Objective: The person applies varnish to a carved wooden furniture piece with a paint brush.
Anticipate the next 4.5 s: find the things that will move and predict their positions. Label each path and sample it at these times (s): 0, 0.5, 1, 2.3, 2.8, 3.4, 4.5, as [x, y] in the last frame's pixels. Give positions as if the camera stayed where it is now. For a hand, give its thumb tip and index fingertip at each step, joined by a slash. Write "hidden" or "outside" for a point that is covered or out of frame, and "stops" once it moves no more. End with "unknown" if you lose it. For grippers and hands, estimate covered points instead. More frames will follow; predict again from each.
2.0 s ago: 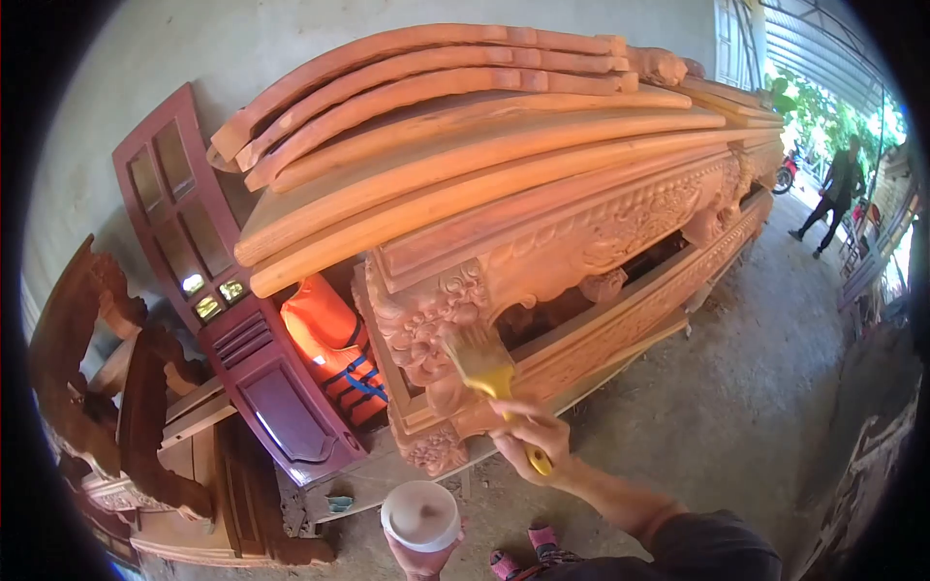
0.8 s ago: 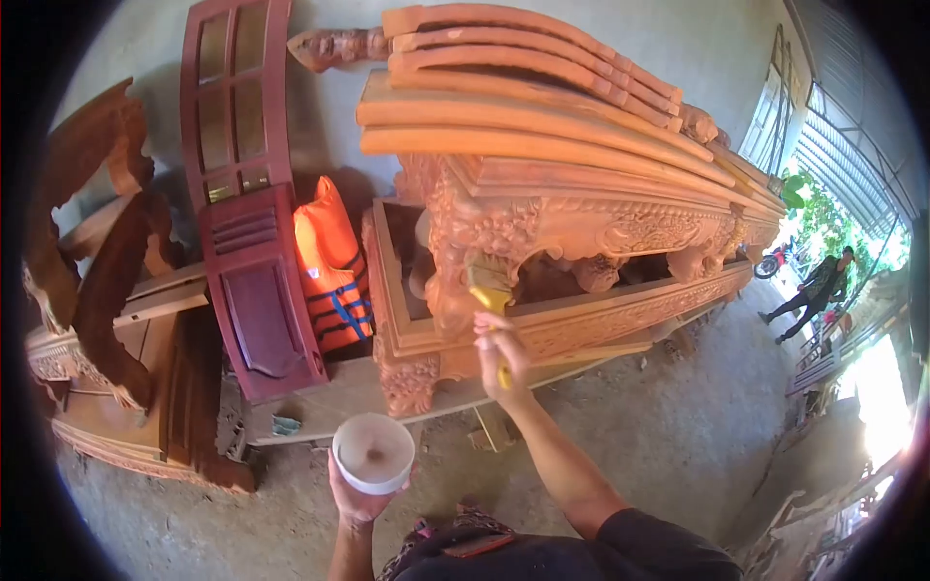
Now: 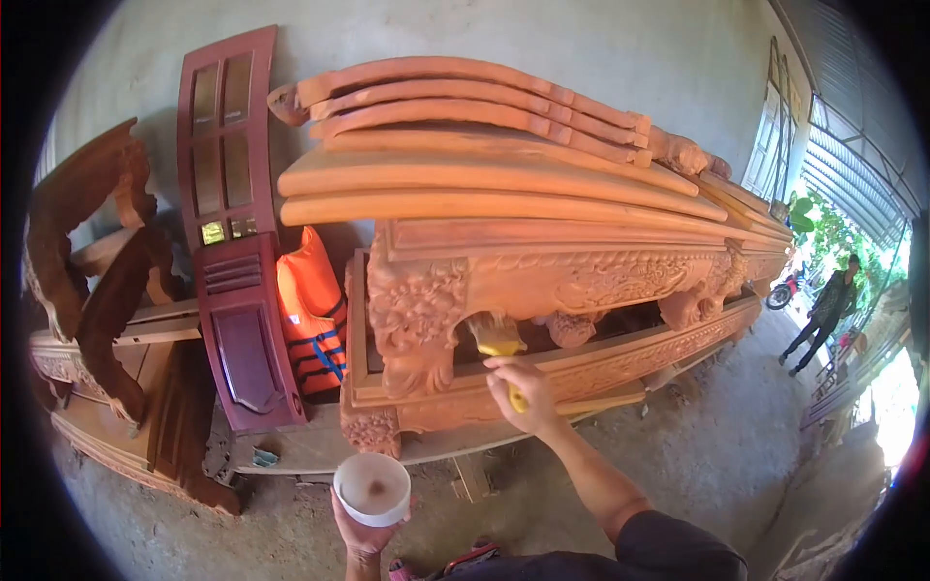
yellow-handled paint brush: [503, 356] [577, 367] [674, 307] [646, 343] [552, 370] [509, 403] [518, 394]
white plastic cup: [372, 489] [457, 465] [456, 475] [486, 482] [465, 486] [476, 478] [487, 457]
left hand: [334, 481]/[372, 467] [414, 460]/[458, 441] [468, 487]/[456, 457] [449, 478]/[485, 461] [437, 488]/[464, 471] [447, 481]/[470, 462] [477, 445]/[490, 441]
right hand: [491, 381]/[495, 377] [563, 377]/[566, 378] [660, 311]/[658, 311] [637, 341]/[634, 343] [553, 378]/[549, 379] [517, 406]/[518, 406] [515, 404]/[513, 399]

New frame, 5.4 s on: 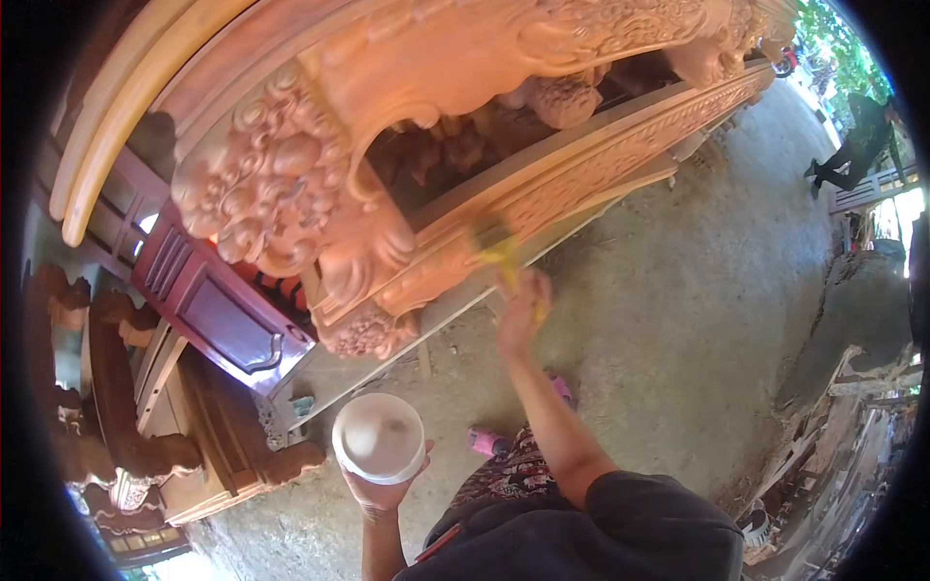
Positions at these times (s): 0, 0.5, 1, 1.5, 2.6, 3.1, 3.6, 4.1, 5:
yellow-handled paint brush: [506, 261] [348, 370] [273, 373] [331, 399] [405, 340] [637, 30] outside outside outside
white plastic cup: [379, 439] [343, 471] [330, 487] [322, 489] [330, 502] [338, 476] [362, 432] [419, 413] [446, 440]
left hand: [336, 444]/[379, 416] [299, 482]/[339, 447] [297, 494]/[319, 465] [292, 497]/[303, 469] [301, 511]/[314, 484] [321, 483]/[324, 459] [362, 450]/[339, 408] [478, 421]/[395, 401] [399, 477]/[420, 424]
right hand: [520, 278]/[508, 273] [365, 362]/[355, 357] [292, 404]/[277, 396] [364, 420]/[340, 414] [412, 375]/[415, 365] [641, 17]/[620, 19] outside unknown

